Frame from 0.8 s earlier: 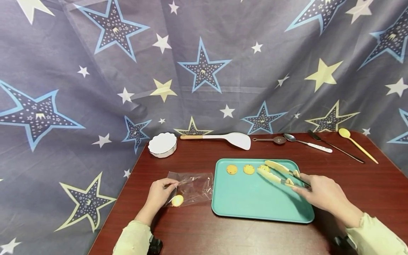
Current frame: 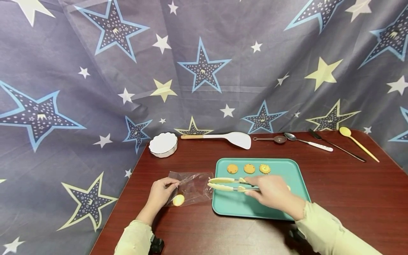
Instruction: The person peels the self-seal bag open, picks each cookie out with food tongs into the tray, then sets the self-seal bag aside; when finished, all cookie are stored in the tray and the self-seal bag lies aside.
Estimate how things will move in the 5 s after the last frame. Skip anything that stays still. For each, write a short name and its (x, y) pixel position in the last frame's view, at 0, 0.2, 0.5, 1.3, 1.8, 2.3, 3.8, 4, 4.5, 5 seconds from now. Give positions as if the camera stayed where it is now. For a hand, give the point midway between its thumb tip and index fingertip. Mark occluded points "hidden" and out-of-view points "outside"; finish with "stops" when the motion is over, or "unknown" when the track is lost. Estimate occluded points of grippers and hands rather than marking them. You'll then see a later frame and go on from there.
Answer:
yellow food tongs: (242, 186) (234, 188) (224, 188) (216, 187) (212, 189) (211, 190) (210, 190) (210, 190) (217, 185) (215, 188)
right hand: (240, 186) (230, 187) (220, 188) (213, 187) (209, 188) (208, 190) (206, 189) (206, 190) (214, 184) (211, 188)

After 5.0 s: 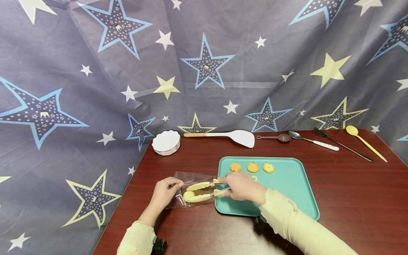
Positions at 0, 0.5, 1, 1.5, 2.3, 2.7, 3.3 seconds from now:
yellow food tongs: (218, 187) (234, 182) (276, 175) (317, 177) (332, 175) (354, 180) (358, 189)
pale round cookie: (189, 196) (202, 185) (240, 169) (280, 167) (283, 168) stops
right hand: (215, 187) (231, 181) (272, 175) (312, 177) (328, 175) (350, 183) (355, 192)

